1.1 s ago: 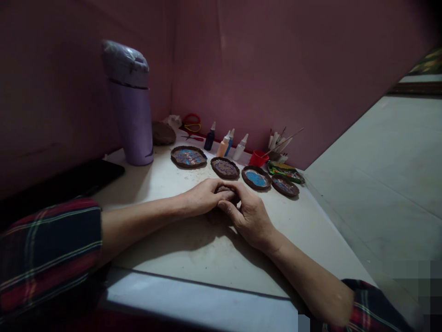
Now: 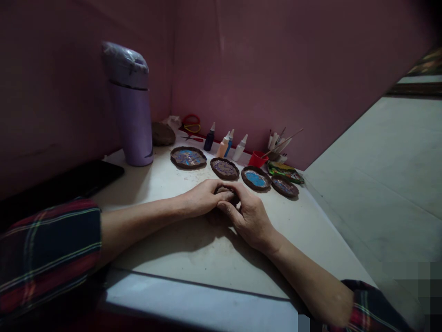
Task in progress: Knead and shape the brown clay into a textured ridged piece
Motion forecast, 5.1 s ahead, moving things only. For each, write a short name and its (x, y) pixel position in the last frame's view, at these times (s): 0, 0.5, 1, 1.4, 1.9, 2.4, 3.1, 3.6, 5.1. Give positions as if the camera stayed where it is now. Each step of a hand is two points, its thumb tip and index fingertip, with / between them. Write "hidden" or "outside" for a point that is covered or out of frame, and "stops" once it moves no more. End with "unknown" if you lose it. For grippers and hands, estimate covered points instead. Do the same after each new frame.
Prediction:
brown clay piece: (225, 195) (226, 195) (228, 189) (228, 188) (230, 189) (229, 187) (224, 179) (223, 176) (231, 187)
left hand: (235, 196)/(235, 200) (235, 195)/(236, 199) (239, 185)/(235, 189) (240, 184)/(235, 190) (239, 184)/(238, 186) (241, 189)/(237, 183) (240, 187)/(235, 175) (238, 183)/(232, 166) (236, 178)/(240, 182)
right hand: (220, 202)/(221, 184) (220, 201)/(222, 183) (224, 198)/(230, 179) (227, 197)/(231, 178) (229, 198)/(232, 178) (231, 197)/(235, 176) (241, 189)/(242, 176) (240, 189)/(231, 183) (237, 187)/(240, 179)

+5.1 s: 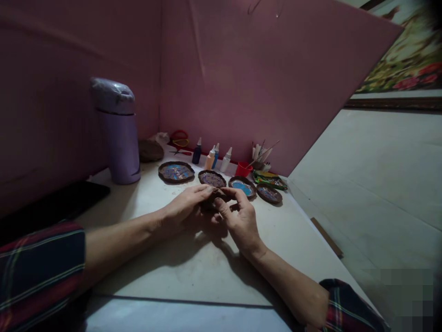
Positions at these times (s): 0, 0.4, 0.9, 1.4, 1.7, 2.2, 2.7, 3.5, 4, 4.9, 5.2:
left hand: (217, 190)/(221, 194) (221, 198)/(221, 198) (219, 201)/(221, 200) (217, 206)/(223, 199) (218, 210)/(225, 200) (218, 203)/(221, 195) (218, 204)/(218, 195) (207, 201)/(209, 197) (220, 200)/(216, 193) (216, 198)/(213, 192) (217, 188)/(213, 193)
right hand: (219, 198)/(222, 191) (216, 201)/(216, 195) (217, 202)/(216, 197) (222, 201)/(221, 195) (224, 200)/(222, 195) (216, 200)/(217, 191) (216, 204)/(215, 192) (214, 208)/(211, 193) (222, 200)/(218, 188) (221, 199)/(220, 187) (216, 203)/(216, 190)

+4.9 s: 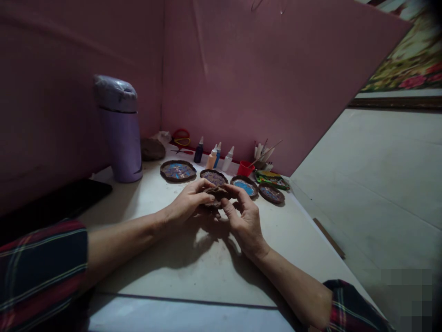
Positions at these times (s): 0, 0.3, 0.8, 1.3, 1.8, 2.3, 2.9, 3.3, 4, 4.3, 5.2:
left hand: (219, 197)/(216, 191) (220, 187)/(216, 192) (220, 193)/(214, 191) (217, 188)/(224, 187) (221, 197)/(226, 187) (224, 200)/(226, 188) (227, 203)/(225, 197) (226, 197)/(221, 197) (223, 195)/(222, 195) (227, 199)/(223, 198) (230, 209)/(220, 201)
right hand: (223, 199)/(223, 186) (219, 203)/(219, 190) (215, 206)/(219, 188) (223, 199)/(227, 184) (212, 211)/(224, 183) (221, 201)/(224, 186) (223, 201)/(223, 192) (223, 200)/(222, 191) (222, 201)/(224, 190) (224, 202)/(223, 194) (222, 200)/(220, 196)

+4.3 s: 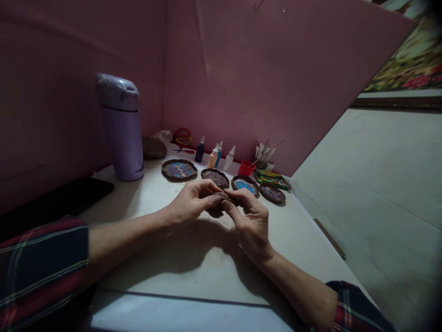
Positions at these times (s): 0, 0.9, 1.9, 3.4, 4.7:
left hand: (228, 198)/(224, 197) (231, 208)/(221, 200) (225, 198)/(218, 195) (221, 199)/(221, 195) (222, 200)/(223, 193)
right hand: (225, 201)/(225, 193) (223, 199)/(222, 195) (223, 199)/(225, 189) (223, 200)/(220, 190) (213, 209)/(223, 181)

